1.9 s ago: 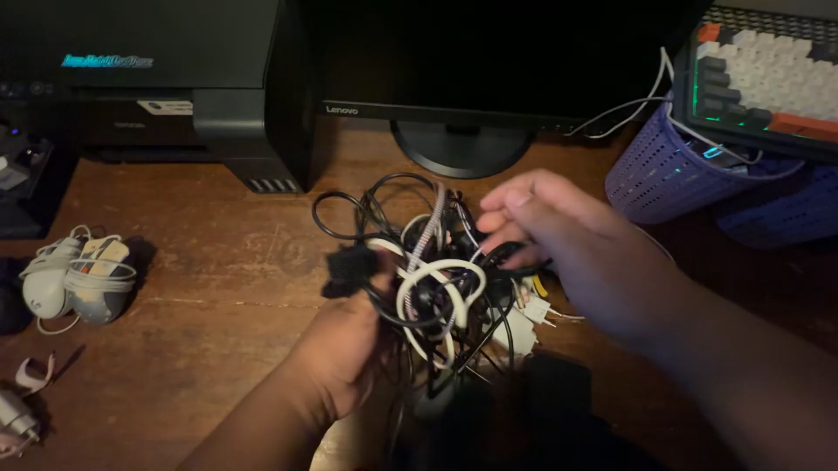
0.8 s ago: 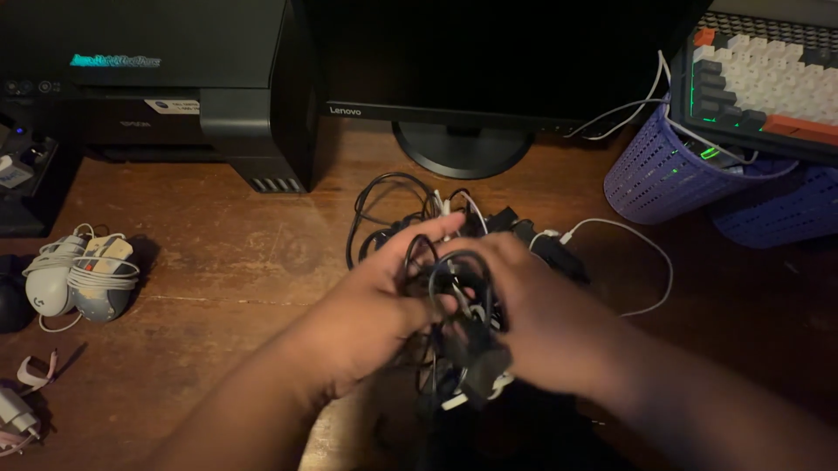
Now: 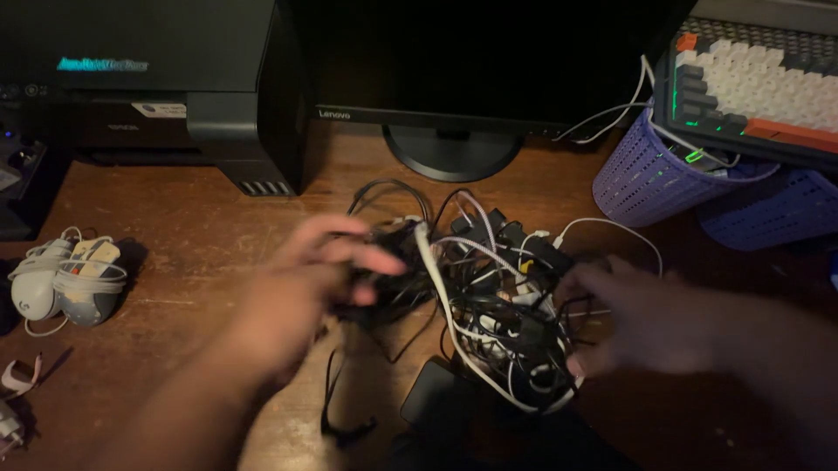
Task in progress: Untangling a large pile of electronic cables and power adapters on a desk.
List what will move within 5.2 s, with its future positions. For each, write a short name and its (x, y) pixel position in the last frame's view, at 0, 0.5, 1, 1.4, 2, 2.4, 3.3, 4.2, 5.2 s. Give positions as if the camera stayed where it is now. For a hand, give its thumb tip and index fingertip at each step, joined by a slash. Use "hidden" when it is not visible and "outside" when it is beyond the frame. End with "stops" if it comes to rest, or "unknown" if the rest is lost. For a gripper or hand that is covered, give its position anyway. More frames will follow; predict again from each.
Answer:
tangled bundle of cables and power adapters: (465, 294) (490, 300) (507, 299) (497, 301) (443, 277) (441, 278) (542, 304) (381, 310) (424, 339)
left hand: (340, 279)/(357, 225) (450, 268)/(456, 235) (456, 282)/(383, 233) (419, 296)/(419, 273) (235, 236)/(241, 191) (214, 247)/(233, 195) (506, 343)/(473, 253) (281, 309)/(297, 309) (378, 360)/(412, 305)
right hand: (583, 366)/(565, 303) (527, 317)/(542, 320) (647, 304)/(600, 315) (581, 272)/(563, 326) (503, 334)/(521, 312) (535, 337)/(534, 302) (650, 299)/(647, 269) (513, 345)/(507, 325) (498, 311)/(478, 283)

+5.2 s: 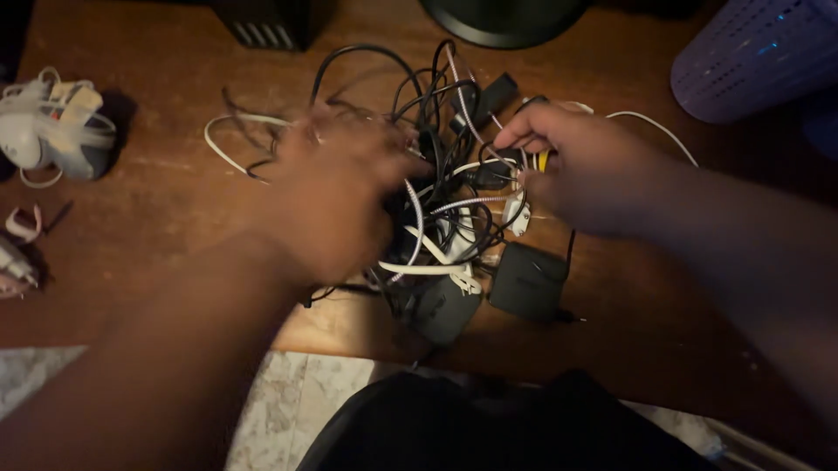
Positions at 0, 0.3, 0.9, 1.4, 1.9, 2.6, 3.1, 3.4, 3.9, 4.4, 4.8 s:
tangled bundle of cables and power adapters: (426, 209) (426, 202) (425, 196) (400, 171) (402, 170) (419, 198) (400, 201) (392, 192) (419, 174) (454, 170) (452, 174)
left hand: (371, 226)/(416, 168) (395, 244)/(410, 173) (365, 190)/(371, 173) (287, 139)/(298, 114) (284, 134)/(290, 130) (381, 234)/(391, 207) (313, 195)/(306, 164) (313, 220)/(325, 179) (366, 155)/(428, 91) (358, 197)/(329, 101) (404, 275)/(412, 174)
right hand: (519, 187)/(500, 150) (509, 241)/(493, 196) (575, 181)/(600, 176) (606, 74)/(626, 103) (609, 79)/(625, 111) (513, 253)/(503, 225) (538, 253)/(527, 218) (542, 236)/(538, 205) (474, 233)/(443, 87) (545, 132)/(551, 128) (494, 208)/(485, 125)

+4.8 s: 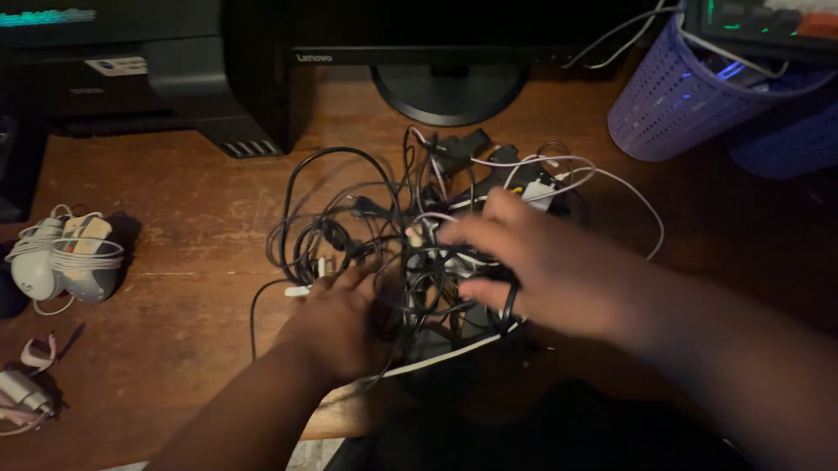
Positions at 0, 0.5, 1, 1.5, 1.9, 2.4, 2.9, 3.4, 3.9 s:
tangled bundle of cables and power adapters: (426, 268) (434, 261) (433, 249) (446, 250) (418, 259) (442, 257) (427, 255) (422, 261) (427, 247)
left hand: (396, 366)/(393, 269) (218, 204)/(261, 233) (188, 207)/(256, 229) (191, 139)/(307, 162) (355, 158)/(376, 138) (300, 261)/(297, 209) (347, 232)/(352, 237) (391, 239)/(377, 254) (333, 230)/(325, 162)
right hand: (462, 295)/(443, 228) (521, 304)/(489, 234) (562, 243)/(560, 237) (559, 265)/(524, 218) (400, 334)/(348, 258) outside/(601, 39) (365, 327)/(352, 345) (453, 284)/(396, 208) (443, 158)/(425, 207)

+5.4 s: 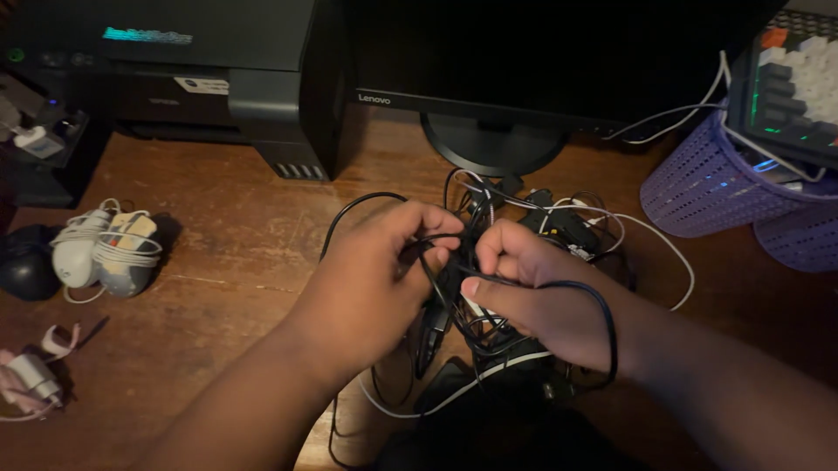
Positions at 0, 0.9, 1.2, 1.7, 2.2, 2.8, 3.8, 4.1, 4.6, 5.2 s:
tangled bundle of cables and power adapters: (478, 294) (485, 290) (495, 283) (480, 283) (471, 294) (463, 309) (493, 289) (518, 273) (507, 282) (507, 306)
left hand: (444, 254)/(453, 227) (408, 235)/(415, 236) (345, 247)/(335, 274) (373, 151)/(392, 175) (446, 188)/(480, 196) (445, 294)/(445, 284) (434, 254)/(459, 238) (482, 243)/(495, 189) (502, 242)/(503, 218) (497, 298)/(487, 251)
right hand: (468, 290)/(478, 281) (533, 238)/(512, 217) (655, 156)/(615, 156) (505, 279)/(485, 180) (531, 145)/(541, 185) (477, 255)/(470, 263) (526, 256)/(497, 225) (474, 321)/(456, 232) (467, 291)/(455, 280) (555, 198)/(532, 238)

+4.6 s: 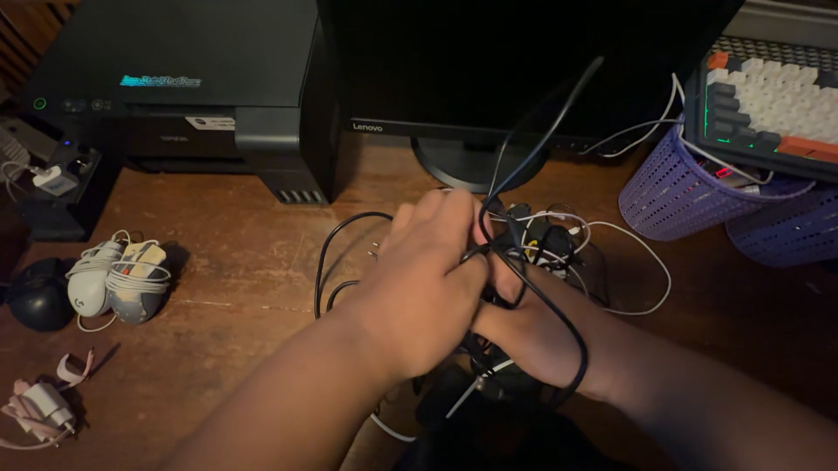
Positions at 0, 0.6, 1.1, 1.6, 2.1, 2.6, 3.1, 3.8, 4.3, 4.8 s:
tangled bundle of cables and power adapters: (484, 301) (484, 323) (498, 314) (488, 306) (464, 330) (459, 333) (454, 316) (449, 319) stops
left hand: (476, 265)/(476, 243) (477, 317)/(468, 274) (497, 281)/(485, 292) (456, 287)/(462, 280) (446, 295)/(458, 279) (429, 311)/(418, 276) (437, 293)/(439, 273) (431, 261)/(427, 258) (450, 298)/(444, 281) (432, 289)/(426, 258)
right hand: (449, 312)/(439, 302) (514, 224)/(499, 260) (602, 206)/(609, 247) (644, 182)/(657, 231) (462, 302)/(431, 276) (451, 302)/(450, 298) (512, 260)/(468, 248) (460, 328)/(420, 241) (438, 277)/(460, 290) (462, 261)/(463, 254)

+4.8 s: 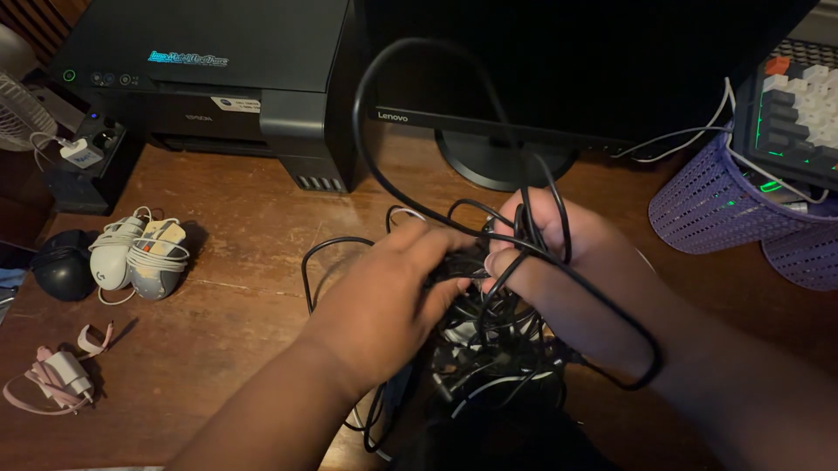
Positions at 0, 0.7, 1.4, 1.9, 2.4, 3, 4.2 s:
tangled bundle of cables and power adapters: (478, 327) (487, 329) (473, 311) (462, 304) (460, 306) (474, 300) (442, 307)
left hand: (464, 289)/(459, 256) (482, 321)/(469, 237) (445, 202)/(462, 212) (388, 238)/(384, 223) (329, 221)/(343, 237) (392, 211)/(418, 262) (372, 248)/(369, 221)
right hand: (497, 263)/(500, 256) (494, 289)/(472, 280) (541, 207)/(528, 196) (561, 191)/(545, 211) (616, 174)/(605, 165) (533, 240)/(515, 224) (510, 249)/(502, 221)

